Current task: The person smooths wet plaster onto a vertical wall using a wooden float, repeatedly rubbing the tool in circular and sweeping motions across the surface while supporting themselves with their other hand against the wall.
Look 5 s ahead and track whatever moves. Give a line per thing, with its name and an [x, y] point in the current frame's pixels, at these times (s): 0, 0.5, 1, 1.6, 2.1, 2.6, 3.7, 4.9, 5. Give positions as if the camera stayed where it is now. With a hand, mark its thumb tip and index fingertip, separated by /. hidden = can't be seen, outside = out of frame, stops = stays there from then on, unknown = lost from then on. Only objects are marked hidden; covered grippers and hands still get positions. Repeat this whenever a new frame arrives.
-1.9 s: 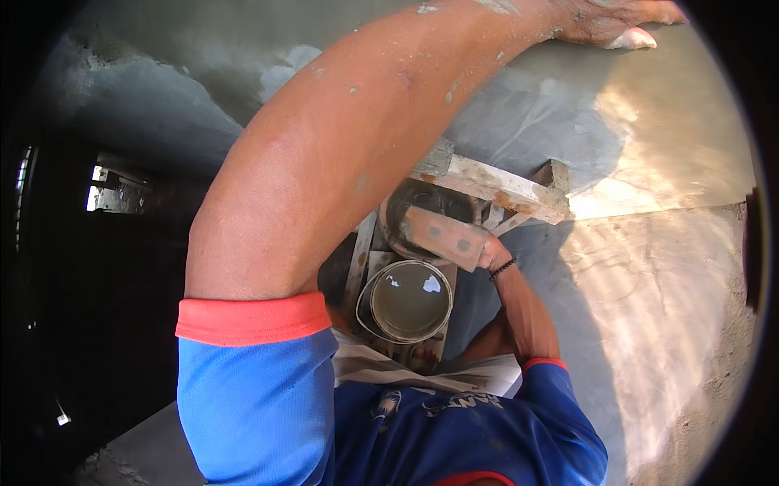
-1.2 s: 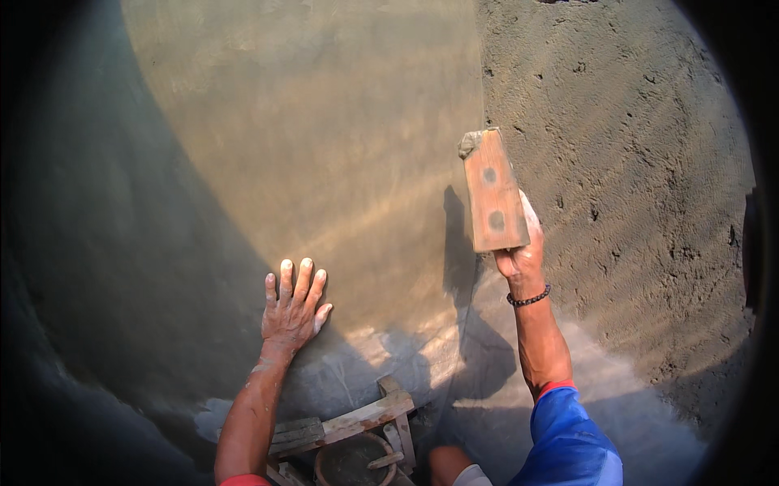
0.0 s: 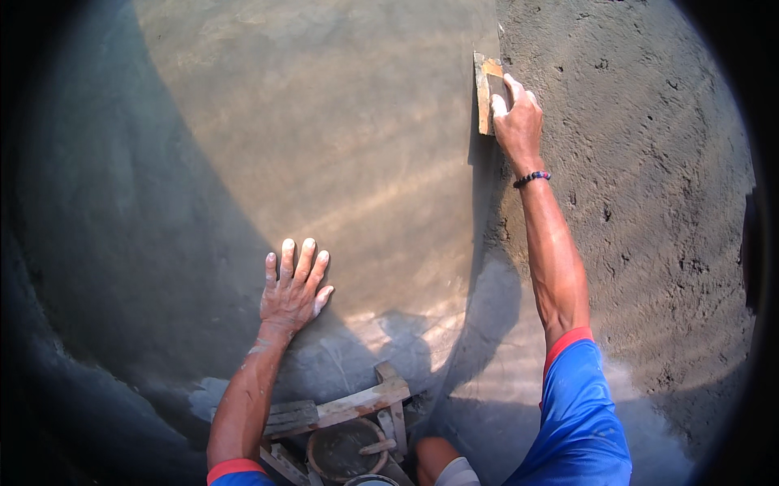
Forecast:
wooden plastering float: [489, 95] [486, 219] [479, 92] [459, 185] [482, 165] [457, 169] [478, 131] [479, 247] [497, 176]
right hand: [494, 97]/[506, 79] [498, 218]/[509, 196] [489, 96]/[498, 76] [465, 206]/[477, 183] [489, 178]/[503, 154] [469, 185]/[479, 157] [487, 135]/[494, 110] [488, 249]/[502, 228] [505, 184]/[520, 161]

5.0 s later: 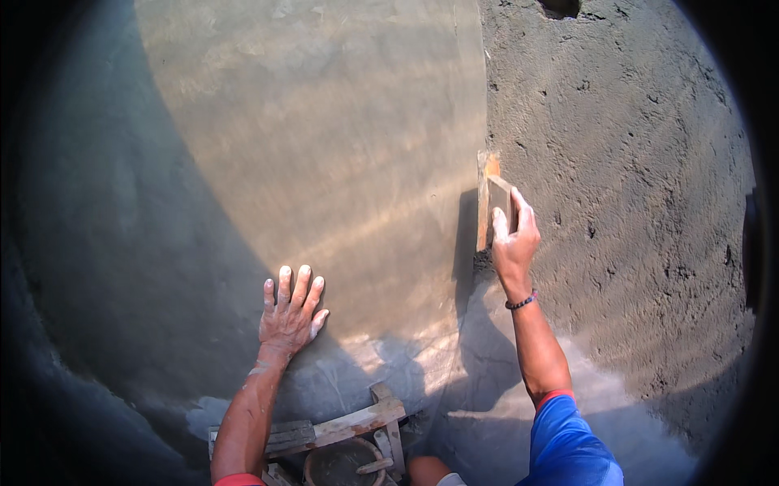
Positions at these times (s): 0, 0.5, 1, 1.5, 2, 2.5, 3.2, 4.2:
wooden plastering float: [489, 200] [462, 76] [445, 282] [455, 55] [460, 32] [443, 215] [473, 144] [436, 326]
right hand: [497, 208]/[511, 186] [473, 77]/[483, 59] [454, 288]/[467, 262] [460, 60]/[468, 41] [465, 32]/[472, 23] [450, 227]/[452, 198] [479, 149]/[483, 127] [436, 335]/[442, 315]

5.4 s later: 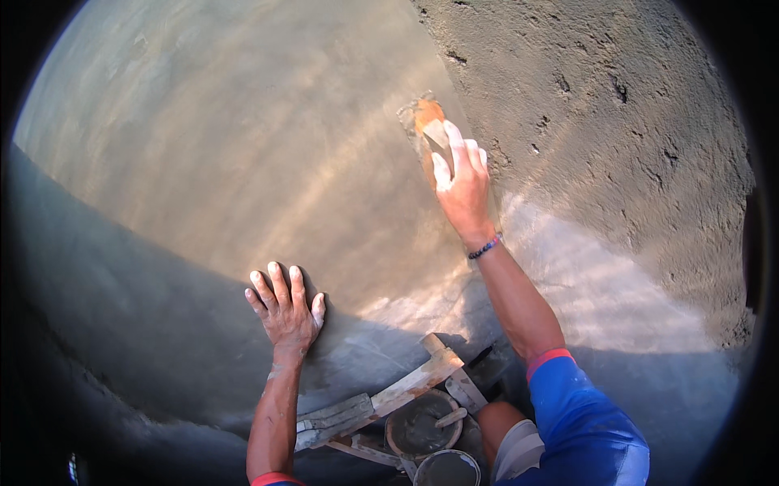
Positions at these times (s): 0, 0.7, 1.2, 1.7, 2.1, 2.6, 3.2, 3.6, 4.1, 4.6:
wooden plastering float: [430, 140] [471, 200] [417, 140] [422, 214] [412, 201] [405, 213] [380, 262] [455, 269] [434, 258] [424, 145]
right hand: [438, 161]/[449, 129] [470, 213]/[492, 188] [421, 166]/[440, 134] [430, 229]/[445, 198] [418, 220]/[435, 186] [409, 225]/[421, 188] [394, 270]/[395, 236] [453, 272]/[466, 247] [434, 271]/[443, 245] [417, 158]/[432, 124]

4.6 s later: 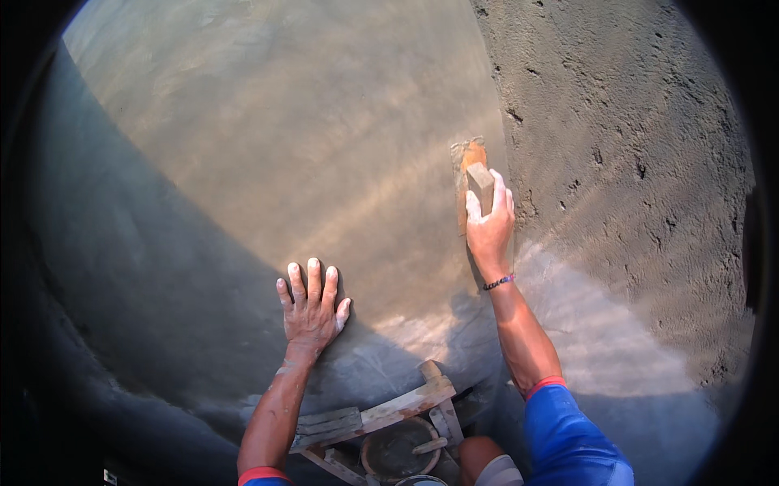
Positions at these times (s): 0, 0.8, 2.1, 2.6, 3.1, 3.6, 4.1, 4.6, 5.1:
wooden plastering float: [472, 185] [399, 173] [399, 186] [455, 223] [450, 167] [416, 256] [399, 289] [408, 215] [452, 239]
left hand: [343, 301]/[331, 269] [346, 300]/[334, 267] [347, 301]/[334, 268] [351, 300]/[340, 269] [347, 299]/[335, 266] [339, 301]/[323, 268] stops
right hand: [463, 195]/[483, 167] [409, 188]/[426, 143] [411, 193]/[420, 153] [450, 230]/[465, 201] [442, 191]/[465, 162] [437, 268]/[452, 243] [410, 296]/[411, 267] [420, 250]/[433, 219] [458, 267]/[472, 240]

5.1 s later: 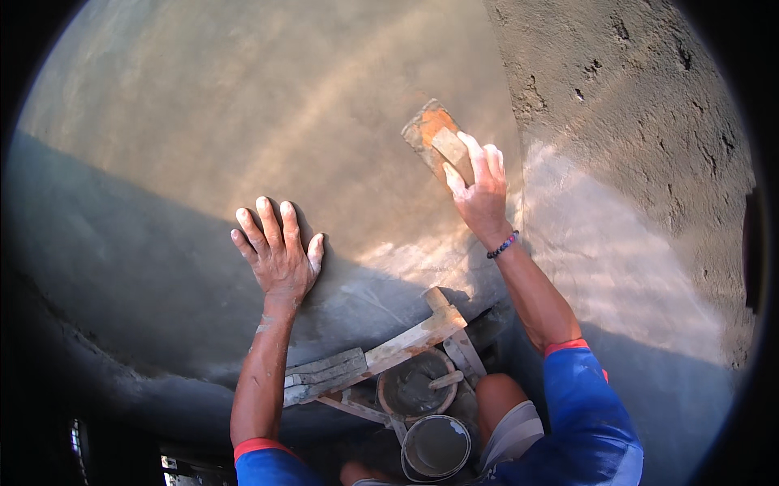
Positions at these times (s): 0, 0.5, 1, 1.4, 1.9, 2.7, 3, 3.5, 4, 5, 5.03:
wooden plastering float: [441, 145] [420, 161] outside [370, 191] [455, 194] [487, 168] [452, 202] [455, 210] [470, 190] [428, 241] [438, 248]
left hand: [318, 234]/[286, 202] [327, 233]/[296, 200] [333, 231]/[305, 199] [331, 232]/[295, 202] [329, 229]/[288, 199] [322, 229]/[283, 200] [321, 228]/[286, 197] [388, 209]/[375, 162] [409, 196]/[406, 153] [364, 262]/[357, 231] [369, 267]/[364, 237]
right hand: [454, 178]/[466, 144] [428, 185]/[440, 150] outside [383, 206]/[374, 168] [448, 194]/[465, 166] [482, 175]/[505, 152] [451, 209]/[456, 182] [451, 219]/[451, 188] [460, 192]/[462, 162] [435, 250]/[436, 221] [443, 258]/[443, 231]

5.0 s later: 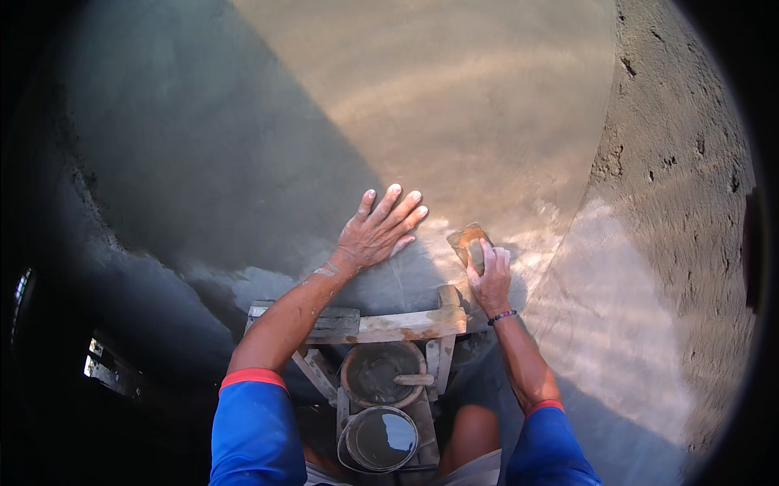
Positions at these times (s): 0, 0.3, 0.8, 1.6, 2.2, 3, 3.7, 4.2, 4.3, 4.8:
wooden plastering float: [473, 252] [513, 188] [409, 225] outside outside [589, 0] [572, 4] outside [598, 40] outside
left hand: [410, 238]/[421, 207] [353, 251]/[359, 225] [307, 234]/[277, 214] [277, 110]/[228, 85] unknown
right hand: [473, 263]/[486, 238] [502, 194]/[531, 176] [422, 250]/[420, 217] [403, 13]/outside unknown

